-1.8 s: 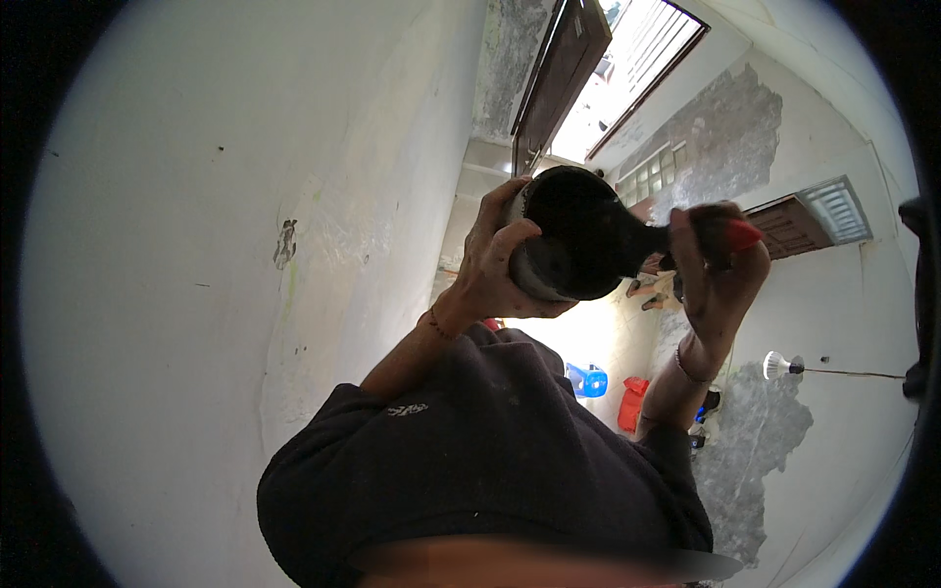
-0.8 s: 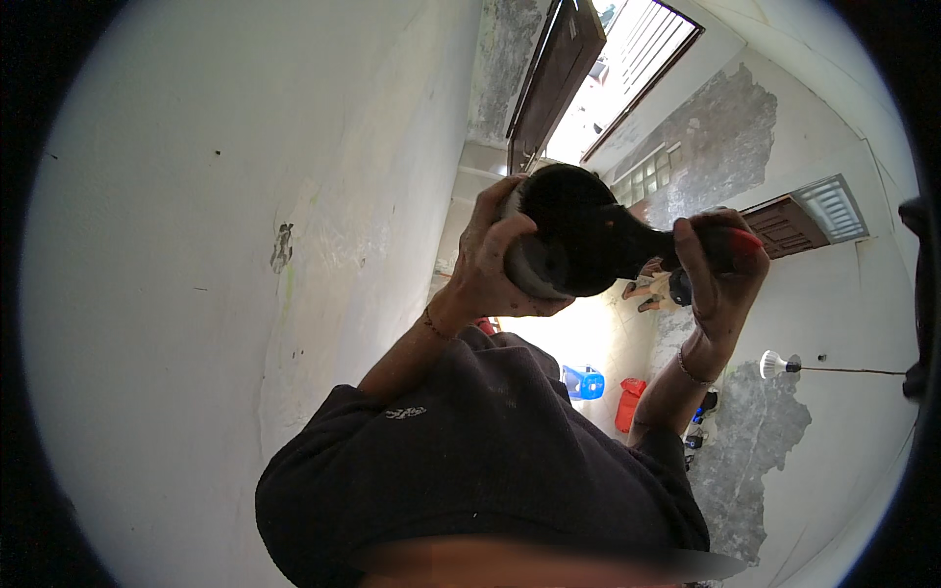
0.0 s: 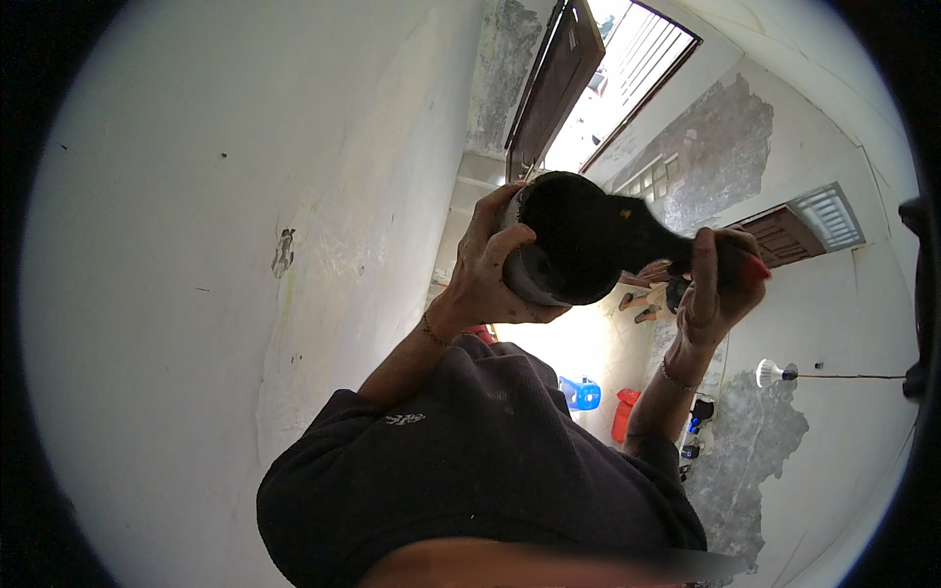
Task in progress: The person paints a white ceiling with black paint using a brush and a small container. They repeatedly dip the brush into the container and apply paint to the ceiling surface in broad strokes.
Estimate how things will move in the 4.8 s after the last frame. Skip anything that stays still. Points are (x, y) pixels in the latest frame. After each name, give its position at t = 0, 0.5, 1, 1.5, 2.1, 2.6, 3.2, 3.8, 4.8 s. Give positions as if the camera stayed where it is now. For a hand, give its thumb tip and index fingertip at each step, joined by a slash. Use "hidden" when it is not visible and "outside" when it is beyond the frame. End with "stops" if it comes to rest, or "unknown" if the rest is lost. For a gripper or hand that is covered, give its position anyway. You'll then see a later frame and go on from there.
small round paint container: (563, 240) (559, 233) (563, 217) (544, 206) (539, 206) (543, 205) (534, 193) (495, 215) (475, 214)
paintbrush with red-tipped handle: (660, 243) (636, 236) (644, 221) (648, 207) (639, 225) (642, 237) (617, 197) hidden hidden
left hand: (567, 301)/(542, 230) (565, 290)/(536, 223) (566, 279)/(537, 199) (556, 269)/(518, 188) (550, 270)/(517, 188) (551, 269)/(513, 188) (545, 252)/(502, 175) (516, 269)/(459, 201) (501, 273)/(436, 208)
right hand: (683, 236)/(694, 237) (655, 227)/(664, 227) (669, 201)/(673, 201) (705, 186)/(693, 196) (677, 206)/(681, 202) (657, 251)/(680, 222) (630, 219)/(646, 190) unknown

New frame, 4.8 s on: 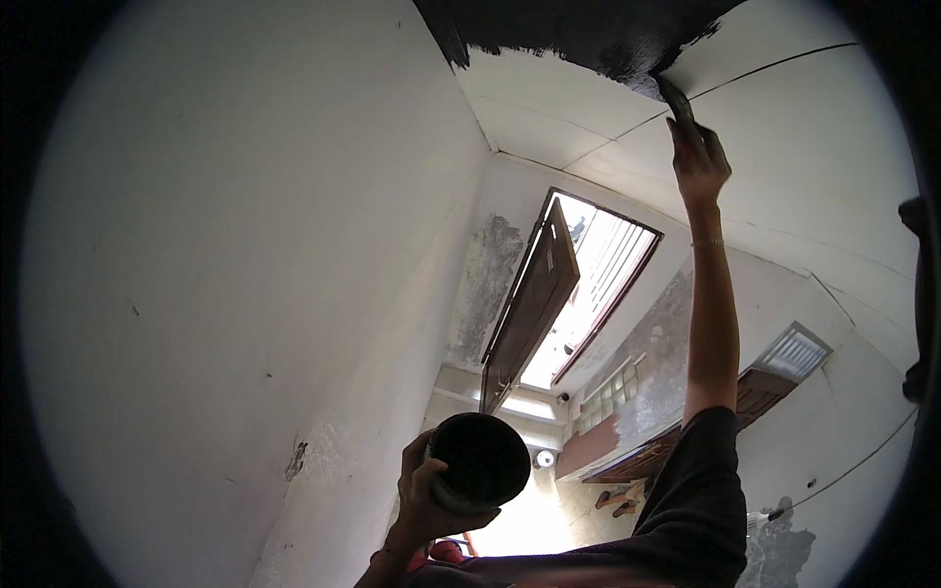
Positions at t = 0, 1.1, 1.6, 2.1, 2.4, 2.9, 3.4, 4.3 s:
small round paint container: (478, 463) (484, 469) (480, 470) (487, 478) (489, 481) (493, 480) (487, 492) (467, 497)
paintbrush with red-tipped handle: (681, 107) (663, 127) (671, 105) (704, 89) (721, 71) (804, 76) (667, 164) (763, 55)
left hand: (496, 507)/(449, 460) (499, 514)/(454, 467) (495, 517)/(450, 469) (499, 525)/(456, 475) (500, 529)/(457, 479) (504, 528)/(464, 478) (501, 539)/(458, 487) (486, 539)/(433, 494)
right hand: (668, 126)/(674, 115) (659, 138)/(661, 124) (669, 126)/(670, 112) (715, 82)/(724, 78) (724, 57)/(739, 56) (820, 84)/(823, 72) (703, 179)/(697, 175) (794, 72)/(799, 72)

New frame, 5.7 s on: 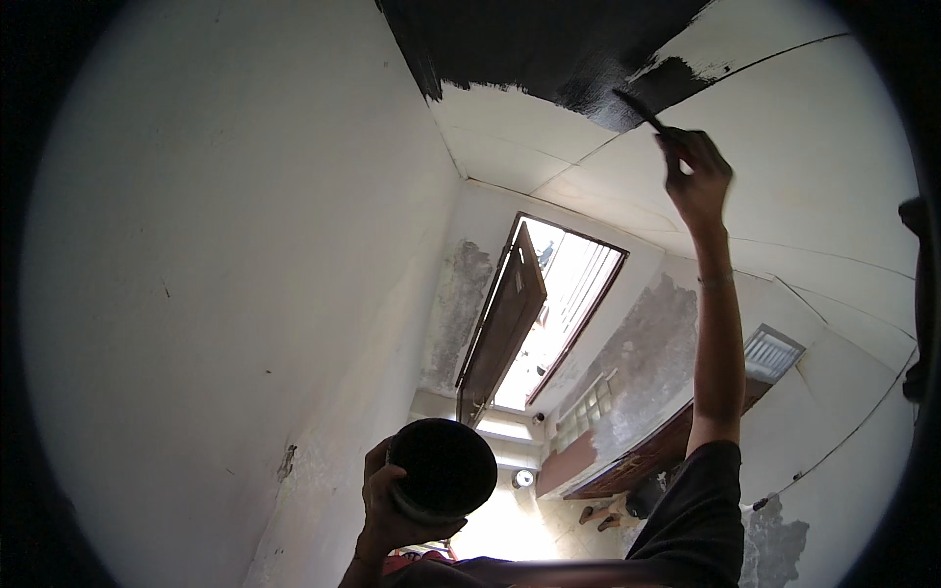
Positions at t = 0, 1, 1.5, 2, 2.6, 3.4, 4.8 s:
small round paint container: (443, 470) (444, 469) (429, 461) (457, 468) (473, 478) (467, 476) (475, 470)
paintbrush with red-tipped handle: (651, 119) (732, 104) (615, 122) (746, 66) (739, 63) (775, 60) (769, 68)
left hand: (465, 519)/(408, 467) (465, 518)/(409, 466) (450, 506)/(393, 458) (477, 518)/(420, 463) (489, 529)/(438, 474) (478, 525)/(433, 468) (480, 520)/(439, 460)
right hand: (667, 137)/(669, 132) (732, 144)/(737, 143) (611, 145)/(614, 136) (767, 86)/(773, 79) (757, 48)/(764, 44) (740, 94)/(744, 93) (797, 99)/(803, 95)

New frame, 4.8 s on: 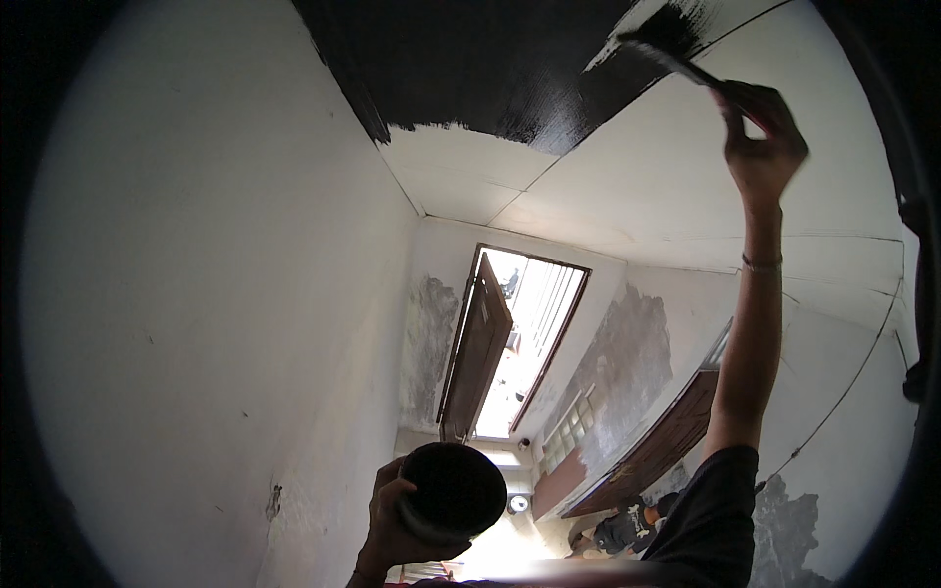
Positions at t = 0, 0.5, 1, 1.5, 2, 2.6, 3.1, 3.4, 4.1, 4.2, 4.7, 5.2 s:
small round paint container: (451, 492) (450, 491) (455, 491) (458, 490) (453, 490) (444, 495) (438, 498) (423, 502) (431, 498) stops
paintbrush with red-tipped handle: (688, 69) (708, 74) (702, 84) (751, 74) (694, 97) (735, 37) (686, 39) (601, 101) (673, 63) (622, 98) (611, 93) (763, 5)
left hand: (465, 540)/(415, 485) (467, 537)/(412, 484) (472, 537)/(421, 482) (474, 535)/(424, 481) (472, 538)/(420, 482) (463, 541)/(410, 487) (404, 503)/(378, 465) (446, 543)/(383, 493) (451, 543)/(392, 493) (452, 546)/(392, 495) (414, 528)/(360, 470) (449, 539)/(393, 484)
right hand: (719, 93)/(724, 88) (729, 109)/(737, 105) (723, 124)/(734, 124) (780, 114)/(792, 111) (725, 139)/(732, 140) (764, 60)/(780, 53) (641, 89)/(645, 90) (575, 137)/(575, 125) (687, 83)/(700, 85) (645, 99)/(653, 98) (630, 103)/(638, 101) (762, 49)/(783, 50)

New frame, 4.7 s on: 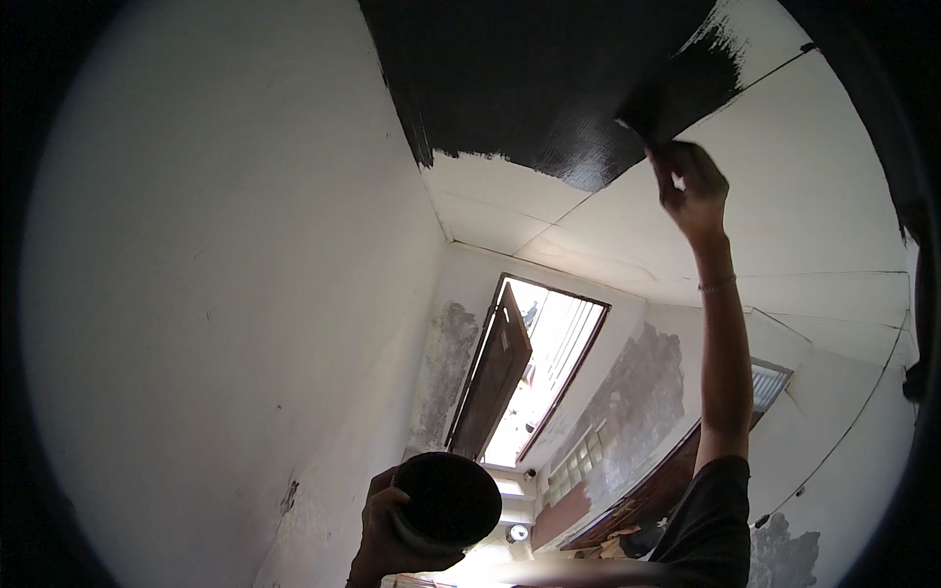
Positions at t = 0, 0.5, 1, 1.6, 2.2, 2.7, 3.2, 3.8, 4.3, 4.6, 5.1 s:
small round paint container: (445, 503) (453, 499) (446, 503) (444, 505) (444, 510) (425, 506) (435, 499) (454, 496) (455, 497) (457, 495) (463, 497)
paintbrush with red-tipped handle: (645, 138) (778, 63) (631, 149) (790, 68) (590, 213) (576, 182) (693, 124) (821, 89) (705, 120) (750, 77) (738, 84)
left hand: (432, 532)/(383, 473) (465, 545)/(418, 486) (452, 547)/(404, 482) (391, 497)/(396, 485) (455, 556)/(405, 498) (411, 528)/(374, 489) (406, 512)/(389, 491) (397, 483)/(405, 471) (402, 483)/(404, 459) (402, 486)/(409, 472) (408, 481)/(411, 465)
right hand: (661, 147)/(669, 147) (776, 103)/(793, 104) (616, 187)/(617, 182) (745, 123)/(763, 108) (585, 229)/(589, 223) (575, 201)/(577, 199) (707, 143)/(715, 142) (798, 137)/(816, 134) (687, 167)/(691, 169) (720, 128)/(724, 126) (706, 126)/(713, 123)

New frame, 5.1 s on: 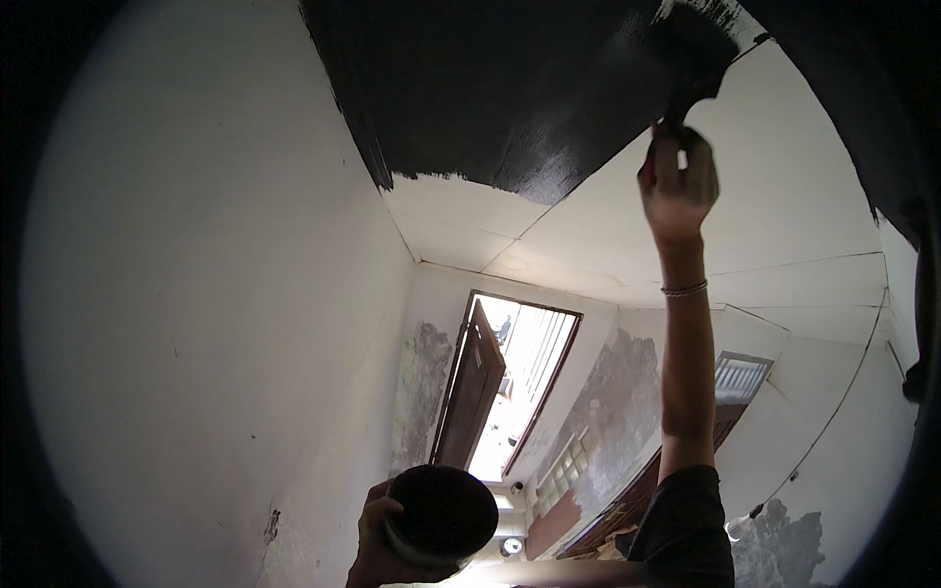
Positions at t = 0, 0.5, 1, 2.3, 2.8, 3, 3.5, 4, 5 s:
small round paint container: (443, 516) (452, 518) (479, 519) (479, 517) (475, 518) (476, 517) (479, 521) stops
paintbrush with red-tipped handle: (690, 84) (571, 436) (531, 508) (555, 502) stops
left hand: (386, 504)/(387, 488) (471, 557)/(428, 512) (494, 556)/(459, 519) (500, 552)/(465, 517) (500, 555)/(463, 516) (500, 555)/(462, 516) (502, 559)/(466, 519) stops
right hand: (658, 130)/(665, 126) (597, 438)/(609, 442) (554, 495)/(562, 497) (592, 488)/(598, 488) (611, 492)/(617, 488) (614, 492)/(620, 489) (612, 492)/(620, 486) (599, 491)/(608, 490) (600, 493)/(612, 489)

